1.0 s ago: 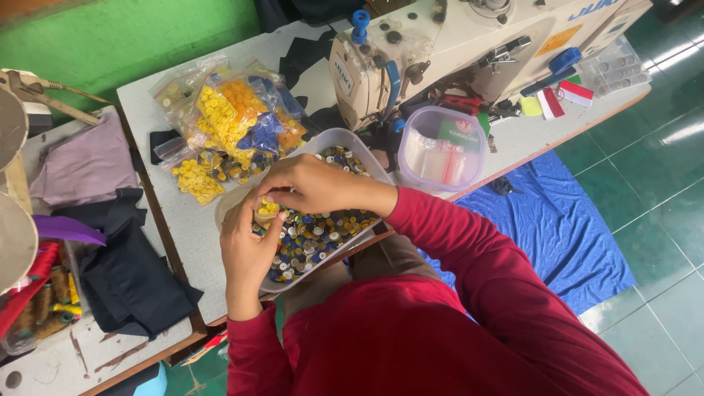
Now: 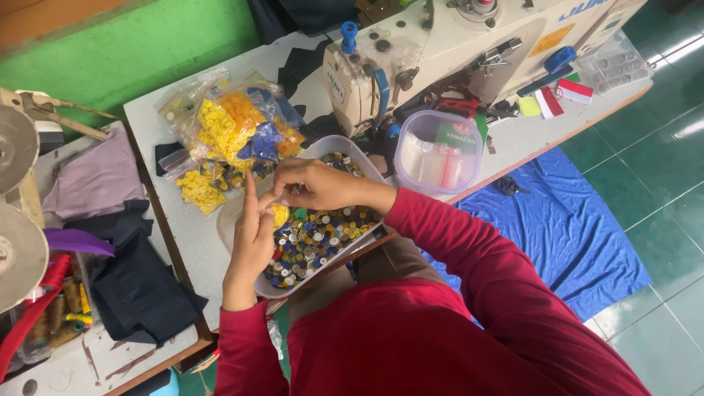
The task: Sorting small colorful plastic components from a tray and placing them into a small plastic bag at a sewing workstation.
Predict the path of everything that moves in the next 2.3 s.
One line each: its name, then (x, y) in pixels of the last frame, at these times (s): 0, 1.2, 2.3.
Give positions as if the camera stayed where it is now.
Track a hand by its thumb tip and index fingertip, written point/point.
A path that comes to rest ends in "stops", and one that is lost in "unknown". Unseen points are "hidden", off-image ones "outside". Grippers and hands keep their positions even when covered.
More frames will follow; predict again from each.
small clear plastic bag of yellow pieces: (277, 213) (284, 195) (284, 200)
left hand: (266, 212)/(246, 175) (277, 191)/(266, 193) (280, 193)/(275, 195)
right hand: (279, 199)/(273, 192) (290, 184)/(293, 183) (284, 191)/(289, 187)

